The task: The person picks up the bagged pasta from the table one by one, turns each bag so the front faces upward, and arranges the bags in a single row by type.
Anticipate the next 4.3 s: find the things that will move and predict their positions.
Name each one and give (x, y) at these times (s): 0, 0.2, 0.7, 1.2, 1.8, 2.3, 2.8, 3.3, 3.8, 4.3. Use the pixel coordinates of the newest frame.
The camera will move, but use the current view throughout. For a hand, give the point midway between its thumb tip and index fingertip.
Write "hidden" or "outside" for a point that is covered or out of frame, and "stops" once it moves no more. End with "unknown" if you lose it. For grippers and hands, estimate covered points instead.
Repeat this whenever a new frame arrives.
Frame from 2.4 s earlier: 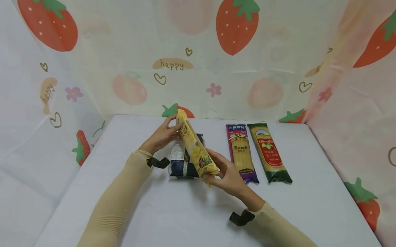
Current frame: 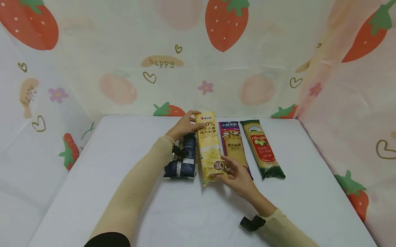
left hand: (200, 119) (203, 120) (203, 124) (203, 127) (202, 127) (201, 126) (189, 127) (176, 132) (174, 136) (173, 136)
right hand: (215, 163) (215, 163) (214, 163) (214, 163) (214, 163) (213, 163) (209, 162) (196, 162) (185, 162) (184, 161)

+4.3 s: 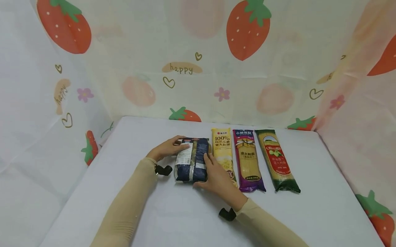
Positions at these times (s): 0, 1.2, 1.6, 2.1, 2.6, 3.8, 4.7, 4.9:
navy and clear Agnesi pasta bag: (192, 159) (193, 158) (194, 153) (197, 148) (196, 148) (198, 149) (196, 149) (191, 151)
left hand: (187, 140) (188, 137) (182, 130) (186, 136) (187, 138) (186, 136) (180, 135) (178, 134)
right hand: (197, 165) (200, 163) (201, 160) (202, 157) (200, 158) (204, 157) (204, 154) (200, 155)

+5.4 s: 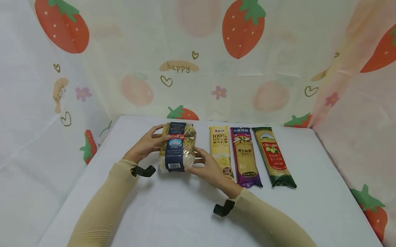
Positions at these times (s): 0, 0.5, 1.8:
navy and clear Agnesi pasta bag: (178, 146) (167, 139) (156, 136)
left hand: (167, 129) (159, 125) (150, 124)
right hand: (187, 154) (176, 146) (166, 142)

